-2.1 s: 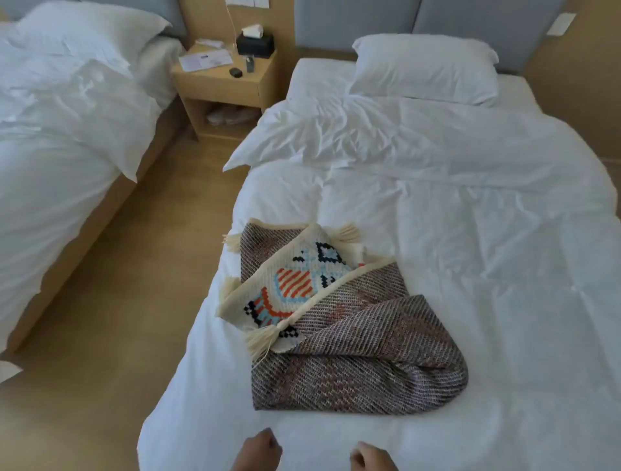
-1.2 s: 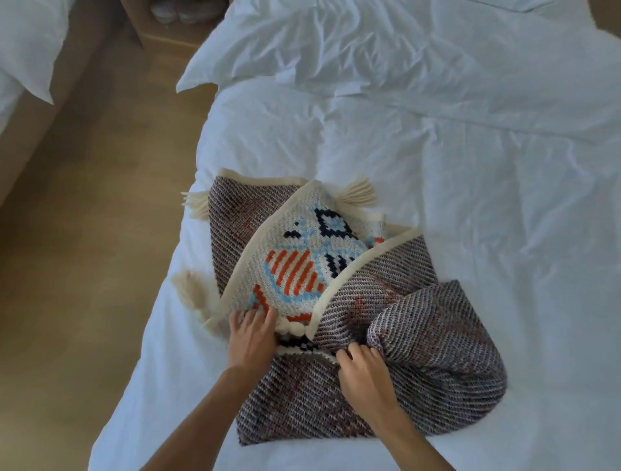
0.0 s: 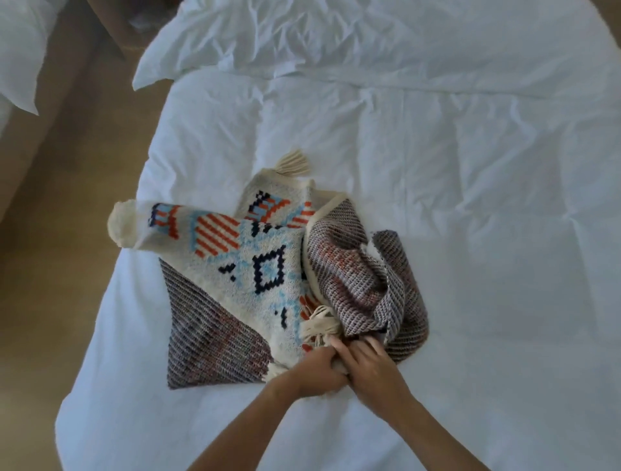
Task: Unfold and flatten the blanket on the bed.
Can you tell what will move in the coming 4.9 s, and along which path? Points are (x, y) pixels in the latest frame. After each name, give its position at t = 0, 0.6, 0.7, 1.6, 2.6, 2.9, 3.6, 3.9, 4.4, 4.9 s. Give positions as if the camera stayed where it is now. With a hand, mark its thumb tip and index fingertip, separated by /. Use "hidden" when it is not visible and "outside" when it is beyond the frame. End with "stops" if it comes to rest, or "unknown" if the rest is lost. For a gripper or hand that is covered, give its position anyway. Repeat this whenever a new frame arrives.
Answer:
patterned knit blanket with tassels: (281, 282) (299, 289) (298, 288) (346, 324) (420, 339) (443, 333) (434, 336) (416, 348) (408, 350) (419, 357)
left hand: (343, 375)/(344, 362) (255, 350)/(279, 307) (246, 357)/(274, 316) (423, 405)/(416, 403) (457, 432)/(454, 402) (532, 443)/(534, 415) (367, 416)/(372, 403) (264, 358)/(266, 343) (305, 411)/(289, 396) (300, 359)/(299, 352)
right hand: (349, 371)/(333, 339) (444, 407)/(439, 382) (407, 412)/(409, 382) (511, 403)/(508, 385) (520, 435)/(519, 413) outside/(620, 410) (461, 447)/(451, 414) (343, 416)/(333, 405) (399, 438)/(386, 413) (440, 437)/(439, 430)

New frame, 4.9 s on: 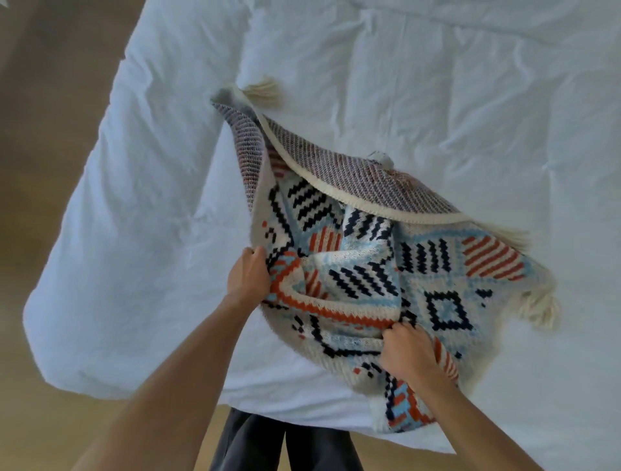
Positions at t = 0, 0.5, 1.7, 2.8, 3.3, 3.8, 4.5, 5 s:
patterned knit blanket with tassels: (374, 267) (339, 278) (335, 262) (308, 232) (284, 222) (254, 180) (274, 202) (270, 223)
left hand: (261, 263)/(262, 258) (206, 298)/(200, 293) (253, 172)/(257, 162) (227, 148)/(221, 115) (191, 152)/(188, 144) (117, 168)/(107, 171) (115, 235)/(105, 238) (93, 301)/(94, 286)
right hand: (382, 340)/(383, 337) (337, 240)/(327, 223) (369, 222)/(370, 191) (340, 149)/(347, 110) (303, 133)/(308, 131) (200, 107)/(183, 88) (198, 235)/(195, 225) (189, 302)/(194, 261)

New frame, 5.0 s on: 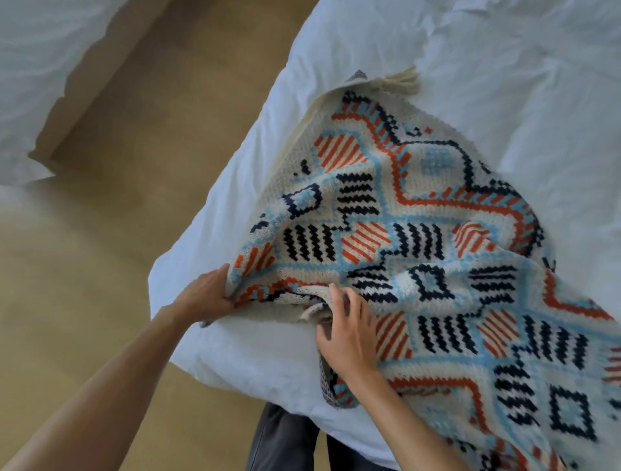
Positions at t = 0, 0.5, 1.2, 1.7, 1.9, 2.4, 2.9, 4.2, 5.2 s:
patterned knit blanket with tassels: (422, 277) (422, 282) (448, 308) (512, 346) (499, 339) (505, 337) (486, 335) (552, 317) (613, 353)
left hand: (235, 301)/(233, 283) (318, 309)/(329, 275) (410, 395)/(392, 355) (579, 458)/(576, 449) outside (613, 402)/(613, 385) (521, 295)/(547, 272) outside outside
right hand: (320, 329)/(332, 289) (406, 429)/(419, 379) outside outside outside outside (607, 390)/outside outside outside

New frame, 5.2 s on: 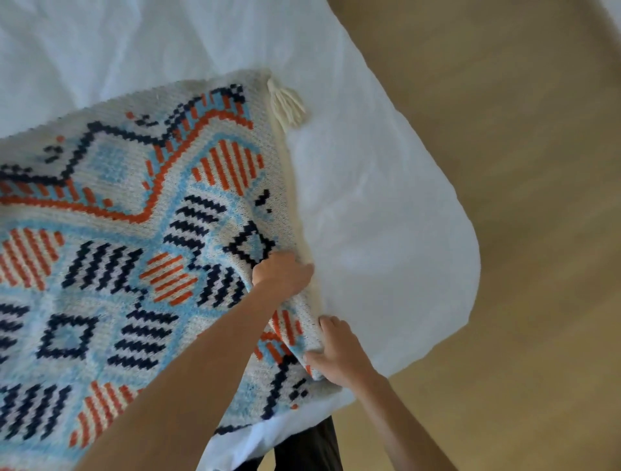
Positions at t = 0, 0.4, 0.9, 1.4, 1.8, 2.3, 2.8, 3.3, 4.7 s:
patterned knit blanket with tassels: (146, 282) (149, 284) (172, 272) (172, 278) (142, 303) (71, 338) (60, 347) (45, 364) outside
left hand: (309, 264)/(284, 266) (308, 237)/(302, 219) (329, 267)/(332, 250) (330, 296)/(335, 274) (290, 314)/(297, 301) (161, 439)/(157, 421) outside outside outside
right hand: (310, 344)/(316, 335) (347, 300)/(357, 312) (386, 316)/(393, 293) (416, 330)/(430, 322) (354, 320)/(358, 292) (211, 464)/(204, 429) (185, 448)/(173, 443) outside outside

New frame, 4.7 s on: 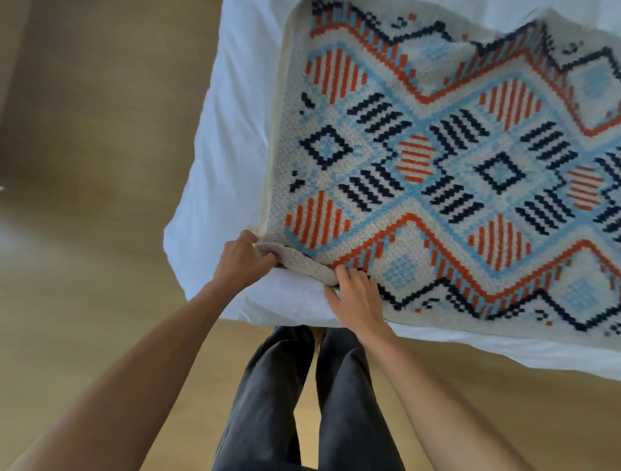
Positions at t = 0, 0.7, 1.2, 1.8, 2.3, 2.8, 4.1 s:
patterned knit blanket with tassels: (466, 173) (461, 178) (480, 171) (480, 157) (422, 128) (404, 120) (484, 153)
left hand: (272, 254)/(258, 246) (236, 297)/(226, 291) (245, 260)/(241, 249) (293, 162)/(271, 147) (316, 18)/outside outside (398, 160)/(395, 147)
right hand: (329, 290)/(340, 284) (333, 314)/(325, 302) (329, 293)/(324, 282) (394, 139)/(389, 133) (376, 23)/(373, 7) (381, 13)/(384, 1) (473, 206)/(471, 197)

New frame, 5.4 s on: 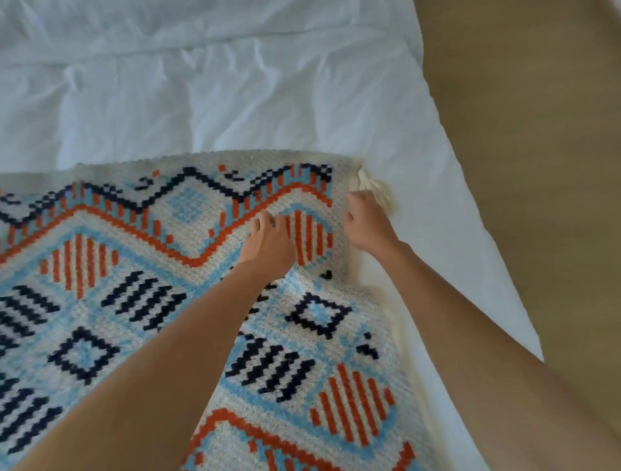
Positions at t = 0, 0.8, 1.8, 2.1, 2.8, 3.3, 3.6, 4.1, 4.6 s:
patterned knit blanket with tassels: (184, 311) (199, 276) (200, 345) (186, 357) (21, 405) outside outside outside outside
left hand: (284, 236)/(280, 219) (296, 203)/(293, 186) (355, 398)/(376, 360) (365, 404)/(370, 371) (194, 374)/(202, 350) outside/(11, 417) outside outside outside
right hand: (348, 210)/(344, 192) (330, 161)/(323, 130) outside outside outside outside outside outside outside

